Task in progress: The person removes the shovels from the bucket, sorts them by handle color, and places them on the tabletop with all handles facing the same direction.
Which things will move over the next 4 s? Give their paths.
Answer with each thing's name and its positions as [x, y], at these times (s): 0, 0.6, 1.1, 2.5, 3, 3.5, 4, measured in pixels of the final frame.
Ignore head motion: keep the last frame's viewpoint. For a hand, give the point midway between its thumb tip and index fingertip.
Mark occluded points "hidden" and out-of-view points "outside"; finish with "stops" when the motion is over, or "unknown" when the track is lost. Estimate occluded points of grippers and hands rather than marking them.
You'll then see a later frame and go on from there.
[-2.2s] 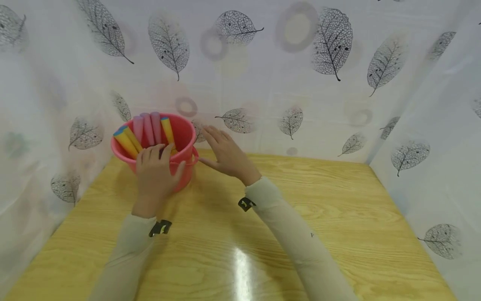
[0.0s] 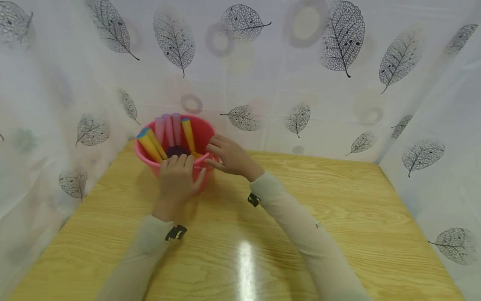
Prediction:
pink plastic bucket: [176, 155] [190, 156] [201, 158] [222, 165] [224, 166] [224, 166] [218, 165]
left hand: [197, 167] [210, 170] [211, 170] [207, 173] [194, 141] [195, 143] unknown
right hand: [205, 158] [217, 162] [222, 164] [228, 181] stops

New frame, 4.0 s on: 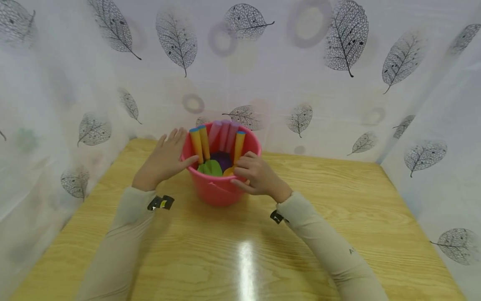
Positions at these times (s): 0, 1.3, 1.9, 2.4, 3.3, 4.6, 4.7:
yellow shovel with yellow handle: [238, 155] [238, 155] [238, 155] [238, 155] [227, 162] [223, 153] [223, 151]
right hand: [234, 180] [234, 179] [244, 153] [234, 142] [228, 154] [233, 145] [233, 144]

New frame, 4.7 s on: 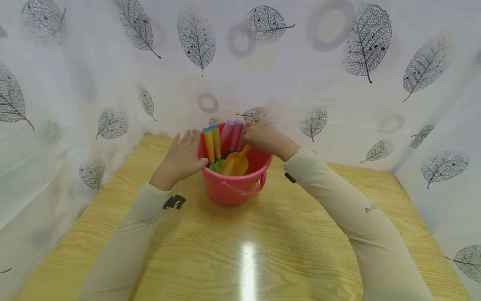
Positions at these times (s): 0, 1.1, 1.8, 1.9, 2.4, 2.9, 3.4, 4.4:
yellow shovel with yellow handle: [244, 152] [244, 142] [254, 133] [259, 131] [282, 129] [302, 135] [305, 147] [301, 160]
right hand: [247, 144] [255, 139] [265, 132] [270, 131] [292, 130] [313, 137] [316, 149] [309, 161]

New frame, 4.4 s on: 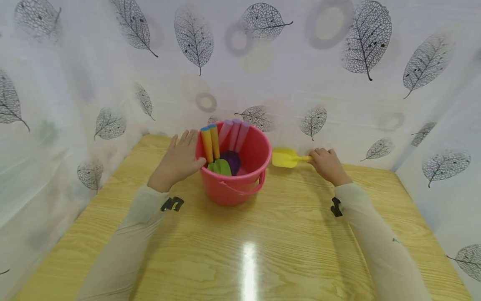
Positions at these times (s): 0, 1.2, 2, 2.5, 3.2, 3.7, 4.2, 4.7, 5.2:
yellow shovel with yellow handle: [300, 159] [297, 162] [297, 163] [297, 163] [297, 164] [297, 164] [297, 164] [286, 165] [286, 165]
right hand: [309, 160] [307, 166] [303, 166] [304, 167] [305, 168] [305, 169] [301, 167] [296, 158] [286, 140]

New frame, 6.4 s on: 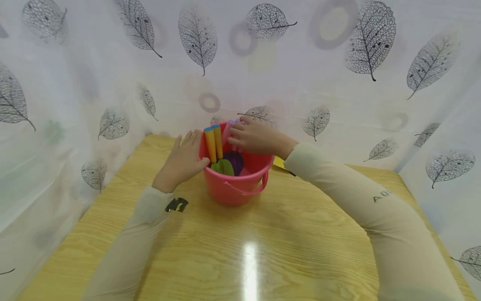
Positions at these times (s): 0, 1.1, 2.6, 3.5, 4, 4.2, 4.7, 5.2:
green shovel with yellow handle: [220, 155] [220, 155] [223, 160] [226, 164] [233, 163] [234, 163] [235, 162] [237, 159]
right hand: [234, 145] [220, 128] [219, 152] [224, 165] [229, 164] [228, 163] stops

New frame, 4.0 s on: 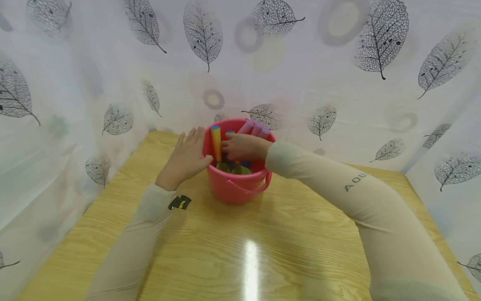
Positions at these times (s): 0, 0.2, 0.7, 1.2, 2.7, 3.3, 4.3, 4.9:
green shovel with yellow handle: [237, 161] [237, 161] [239, 161] [240, 157] [244, 146] [254, 133] [306, 133] [317, 157]
right hand: [233, 162] [232, 161] [236, 158] [235, 159] [250, 141] [265, 130] [317, 139] [324, 160]

